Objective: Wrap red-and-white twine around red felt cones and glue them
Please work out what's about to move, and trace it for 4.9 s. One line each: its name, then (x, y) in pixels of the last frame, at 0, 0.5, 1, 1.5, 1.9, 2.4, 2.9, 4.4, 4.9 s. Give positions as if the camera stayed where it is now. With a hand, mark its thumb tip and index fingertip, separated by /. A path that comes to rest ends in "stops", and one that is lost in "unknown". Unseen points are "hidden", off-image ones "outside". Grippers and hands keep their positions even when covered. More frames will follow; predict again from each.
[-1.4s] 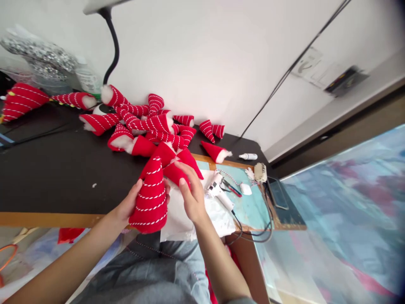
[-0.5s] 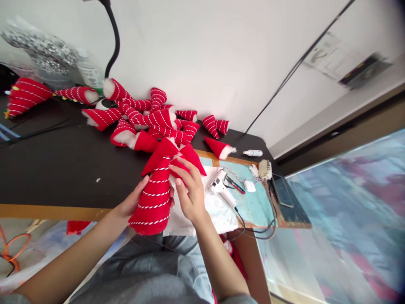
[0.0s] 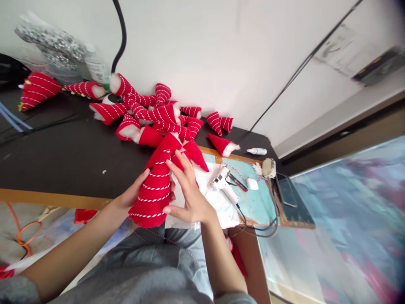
red felt cone wrapped in twine: (154, 193) (151, 189) (169, 178) (164, 189) (162, 189) (162, 190) (158, 190) hidden (145, 188)
left hand: (156, 170)/(175, 183) (154, 169)/(167, 175) (172, 183)/(167, 164) (156, 191)/(166, 179) (157, 196)/(166, 183) (149, 199)/(153, 188) (144, 196)/(144, 188) unknown
right hand: (157, 211)/(165, 161) (162, 205)/(162, 175) (172, 178)/(184, 164) (178, 178)/(184, 168) (176, 178)/(182, 169) (176, 178)/(182, 169) (174, 175)/(180, 169) (140, 219)/(143, 195) (169, 213)/(173, 191)

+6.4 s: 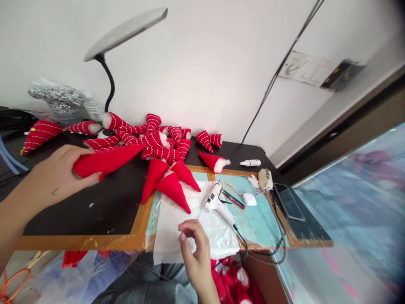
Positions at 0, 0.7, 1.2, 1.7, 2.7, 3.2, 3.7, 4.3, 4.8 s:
stuffed red felt cone: (104, 161) (149, 213) (150, 218) (154, 232) (134, 247) (129, 209) (113, 207) (100, 207) (114, 215)
white hot glue gun: (216, 202) (216, 202) (216, 202) (216, 202) (214, 197) (197, 237) (181, 251) (179, 253) (179, 257)
left hand: (102, 182)/(94, 163) (135, 218)/(146, 212) (147, 237)/(135, 221) (154, 245)/(137, 262) (145, 223)/(156, 216) (139, 206)/(142, 196) (127, 208)/(131, 205) (113, 219)/(123, 214) unknown
right hand: (182, 233)/(177, 230) (144, 239)/(153, 209) (153, 231)/(155, 209) (169, 228)/(158, 231) (220, 212)/(219, 199) (190, 247)/(187, 240) (174, 268)/(181, 272) (171, 269)/(182, 275) (171, 272)/(181, 276)

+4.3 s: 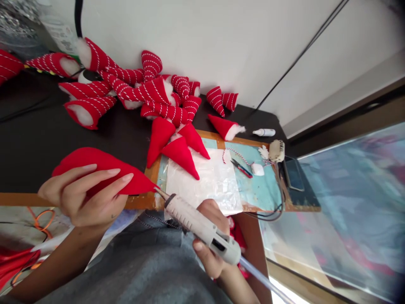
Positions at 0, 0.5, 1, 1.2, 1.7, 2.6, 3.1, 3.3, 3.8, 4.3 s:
stuffed red felt cone: (100, 172) (118, 181) (134, 189) (141, 192) (143, 212) (144, 211) (143, 223) (148, 222) (199, 234) (243, 275)
white hot glue gun: (202, 228) (203, 231) (204, 227) (213, 240) (202, 221) (213, 183) (216, 173) stops
red-and-white twine: (152, 220) (152, 220) (152, 220) (152, 220) (152, 220) (152, 220) (152, 220) (152, 220) (152, 220) (162, 230)
right hand: (197, 244)/(201, 241) (197, 247)/(201, 243) (197, 241)/(198, 241) (205, 251)/(196, 237) (191, 226)/(195, 231) unknown

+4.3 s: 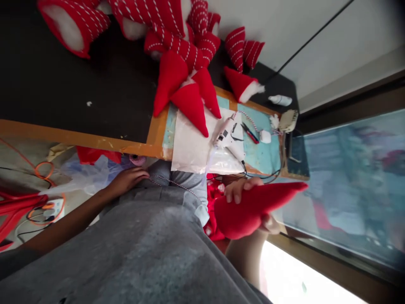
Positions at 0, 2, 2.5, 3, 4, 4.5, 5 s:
stuffed red felt cone: (250, 208) (286, 256) (195, 209) (220, 216) (199, 206) (192, 227) (187, 216)
red-and-white twine: (166, 182) hidden (166, 182) (158, 199) (159, 216) (166, 228) (164, 225)
right hand: (262, 217)/(242, 191) (285, 249)/(271, 231) (204, 193)/(183, 186) (235, 210)/(212, 198) (197, 198)/(199, 183) (202, 207)/(190, 185) (211, 193)/(187, 185)

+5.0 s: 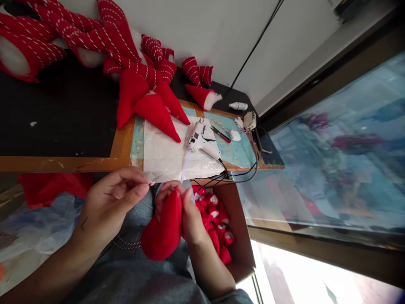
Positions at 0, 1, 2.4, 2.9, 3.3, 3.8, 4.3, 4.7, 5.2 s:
stuffed red felt cone: (163, 228) (158, 220) (158, 223) (160, 214) (160, 228) (161, 242) (162, 240) (155, 217) (156, 209)
left hand: (149, 183)/(142, 183) (163, 188)/(158, 191) (160, 190)/(162, 180) (155, 204)/(153, 191) (154, 194)/(149, 193) (154, 193)/(149, 193) (160, 198)/(167, 189) (158, 196)/(161, 189) (153, 187)/(155, 179)
right hand: (187, 191)/(161, 192) (165, 200)/(155, 195) (156, 207)/(149, 208) (152, 209)/(157, 197) (166, 195)/(162, 188) (162, 200)/(157, 194) (162, 202)/(156, 196) (153, 212)/(158, 191) (145, 209)/(158, 193)

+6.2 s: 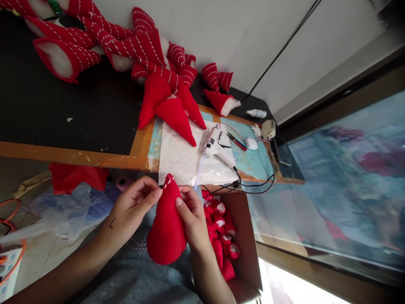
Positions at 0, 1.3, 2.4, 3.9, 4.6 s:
stuffed red felt cone: (167, 225) (167, 231) (161, 223) (161, 212) hidden
red-and-white twine: (134, 245) (128, 242) (130, 236) (129, 234) (145, 227)
left hand: (162, 187)/(158, 194) (160, 193)/(171, 192) (160, 192)/(170, 188) (161, 188)/(170, 185) (156, 189)/(166, 187)
right hand: (176, 198)/(174, 193) (171, 204)/(158, 201) (167, 210)/(159, 199) (166, 203)/(159, 194) unknown

